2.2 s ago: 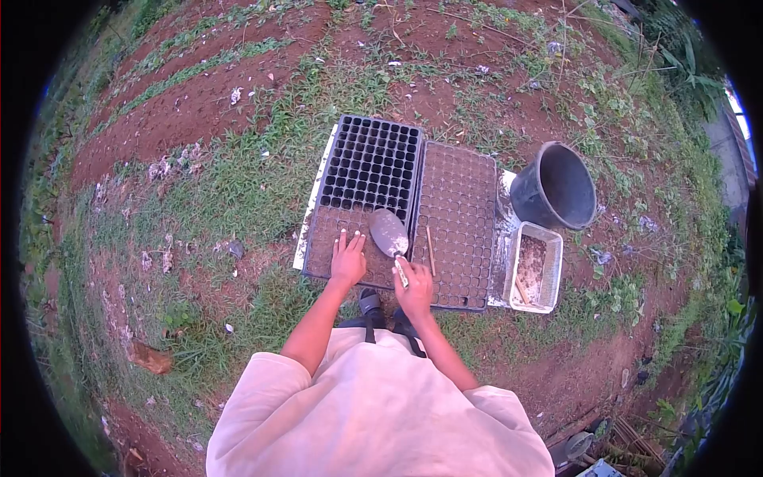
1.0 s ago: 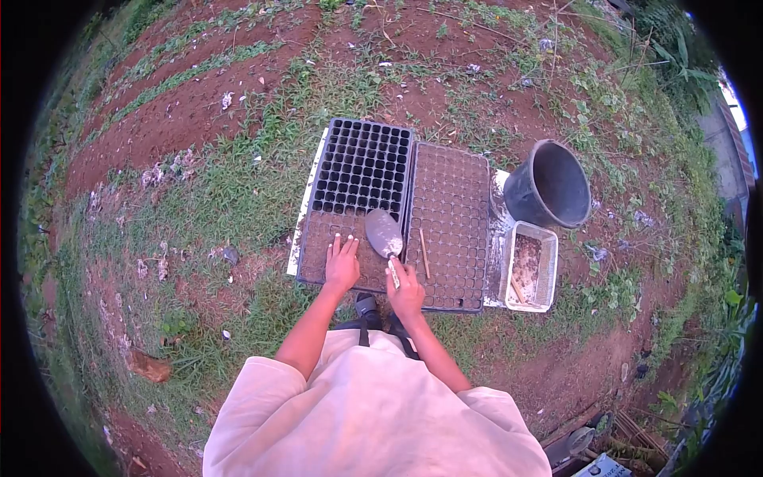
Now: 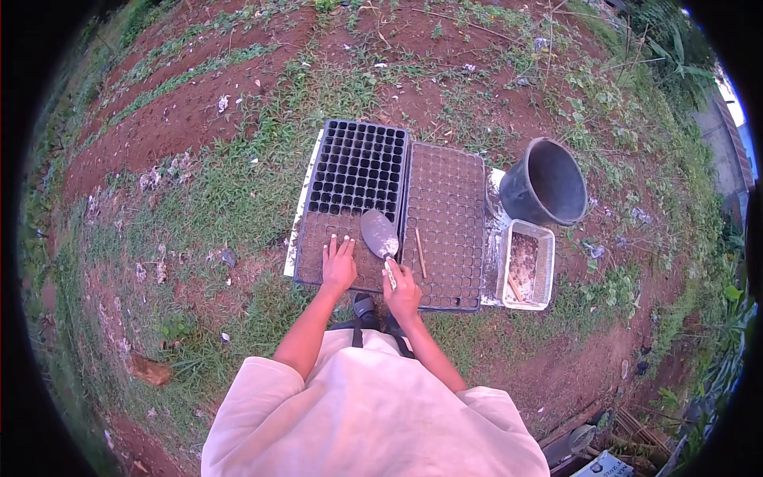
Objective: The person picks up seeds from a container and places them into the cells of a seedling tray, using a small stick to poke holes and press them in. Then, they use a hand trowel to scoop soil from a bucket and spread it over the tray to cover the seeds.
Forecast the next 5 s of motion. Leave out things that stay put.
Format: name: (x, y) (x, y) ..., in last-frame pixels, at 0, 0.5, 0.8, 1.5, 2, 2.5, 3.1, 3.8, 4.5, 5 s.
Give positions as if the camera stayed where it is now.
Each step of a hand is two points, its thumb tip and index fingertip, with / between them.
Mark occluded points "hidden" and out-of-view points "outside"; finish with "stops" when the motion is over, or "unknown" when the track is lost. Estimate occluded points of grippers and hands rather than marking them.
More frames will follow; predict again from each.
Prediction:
metal hand trowel with pale handle: (381, 243) (382, 251) (391, 246) (427, 238) (525, 226) (577, 202) (557, 208) stops
right hand: (385, 273)/(389, 260) (387, 282)/(390, 269) (396, 277)/(401, 263) (440, 267)/(441, 259) (529, 257)/(535, 249) (582, 209)/(585, 206) (555, 208)/(560, 203) (551, 205)/(560, 205) (556, 220)/(566, 210) (499, 241)/(508, 227)

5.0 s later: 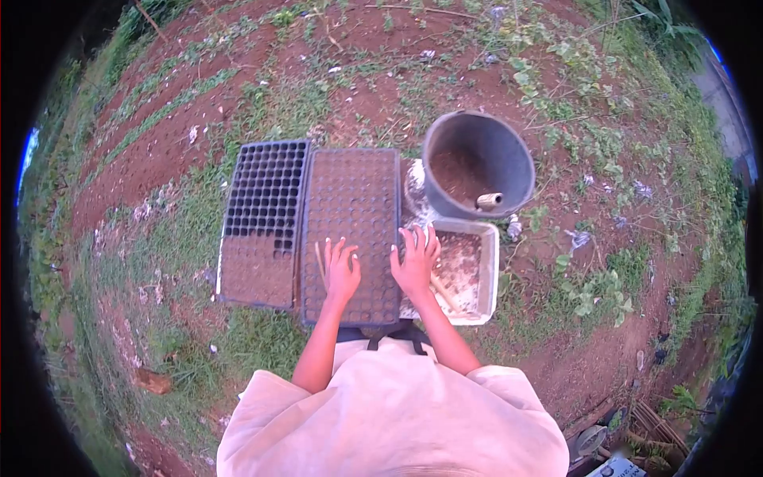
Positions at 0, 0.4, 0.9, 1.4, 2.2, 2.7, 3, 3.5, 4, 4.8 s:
thin wooden stick: (321, 264) (321, 264) (307, 273) (291, 274) (259, 270) (271, 268) (277, 264) (276, 261) stops
left hand: (353, 258)/(354, 248) (306, 281)/(309, 267) (282, 282)/(283, 265) (276, 278)/(271, 262) (252, 274)/(251, 270) (258, 268)/(259, 257) (260, 270)/(263, 254) (259, 273)/(260, 253) (261, 271)/(263, 250) (263, 270)/(267, 250)
right hand: (395, 249)/(403, 231) (329, 279)/(337, 272) (317, 284)/(322, 280) (304, 279)/(309, 275) (267, 266)/(273, 265) (268, 270)/(270, 264) (273, 266)/(275, 258) (272, 263)/(273, 255) stops

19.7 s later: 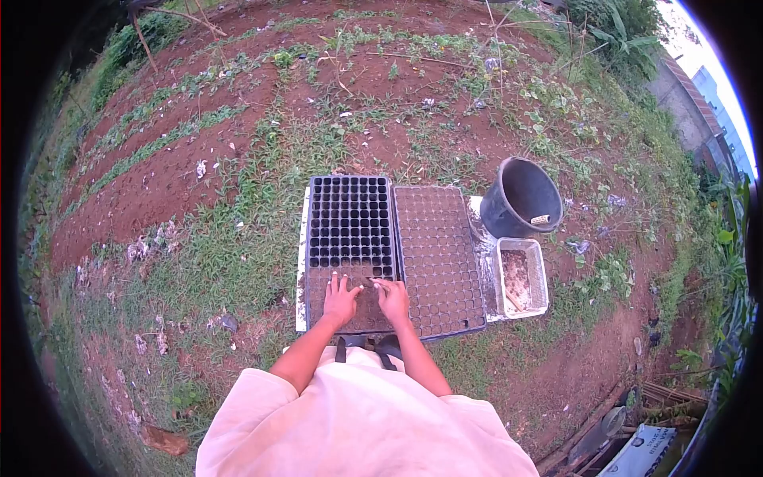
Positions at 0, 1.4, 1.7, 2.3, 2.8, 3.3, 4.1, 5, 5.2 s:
thin wooden stick: (378, 283) (377, 287) (377, 288) (407, 293) (437, 289) stops
left hand: (352, 302)/(360, 289) (352, 302)/(360, 288) (352, 301)/(360, 288) (363, 295)/(365, 280) (402, 300)/(408, 286) (473, 288)/(474, 285) (506, 280)/(505, 267) (504, 279)/(504, 259) (501, 272)/(499, 253)
right hand: (376, 286)/(374, 280) (375, 290)/(375, 284) (373, 290)/(372, 284) (402, 294)/(405, 283) (436, 307)/(447, 290) (513, 305)/(518, 298) (521, 281)/(519, 277) (514, 274)/(516, 269) (514, 266)/(516, 261)

